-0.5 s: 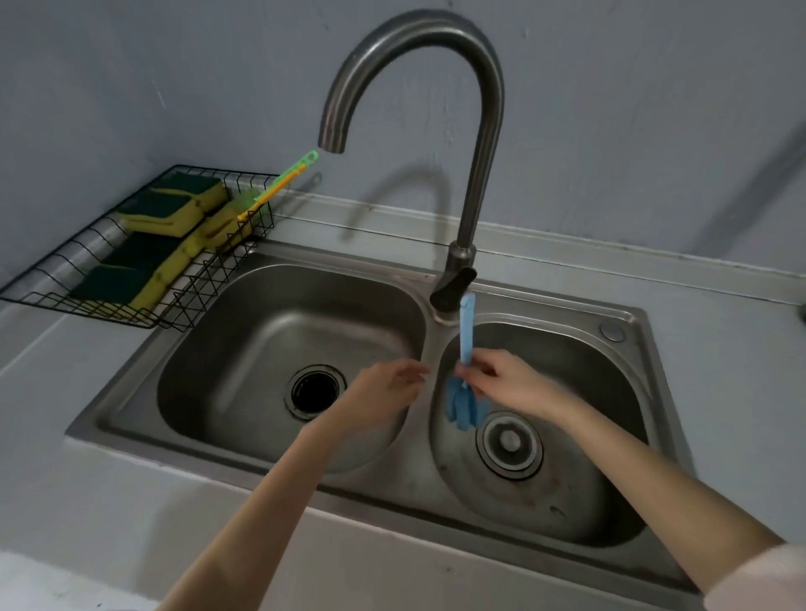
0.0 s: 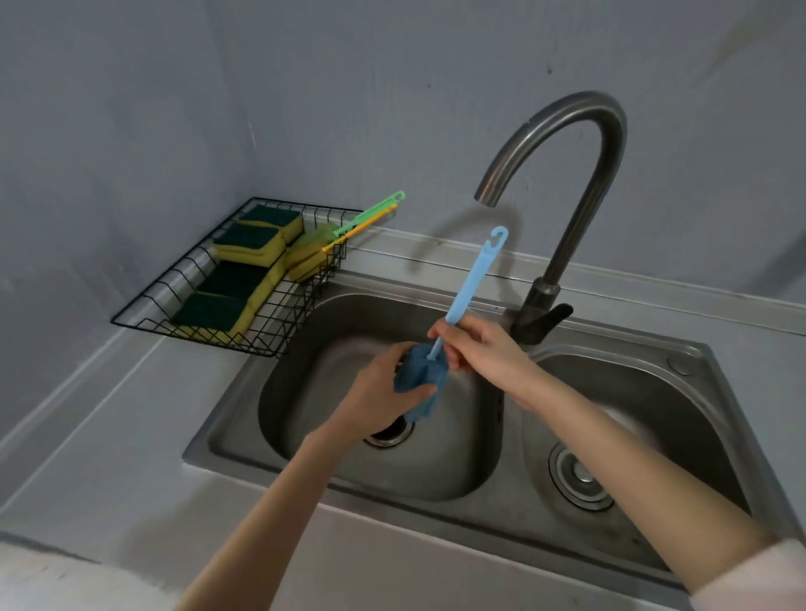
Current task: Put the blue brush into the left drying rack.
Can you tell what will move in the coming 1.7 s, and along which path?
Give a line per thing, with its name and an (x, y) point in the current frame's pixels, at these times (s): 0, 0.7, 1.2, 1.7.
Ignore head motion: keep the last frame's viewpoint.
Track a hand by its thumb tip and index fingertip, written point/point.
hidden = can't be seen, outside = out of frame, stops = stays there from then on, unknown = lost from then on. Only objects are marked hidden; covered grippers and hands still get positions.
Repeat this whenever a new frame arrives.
blue sponge brush: (450, 325) (311, 231) (331, 238) (338, 253)
left hand: (429, 381)/(414, 340) (271, 279)/(264, 241) (301, 271)/(293, 248) (306, 277)/(298, 251)
right hand: (432, 320)/(422, 335) (356, 187)/(349, 191) (361, 207)/(357, 209) (370, 233)/(369, 229)

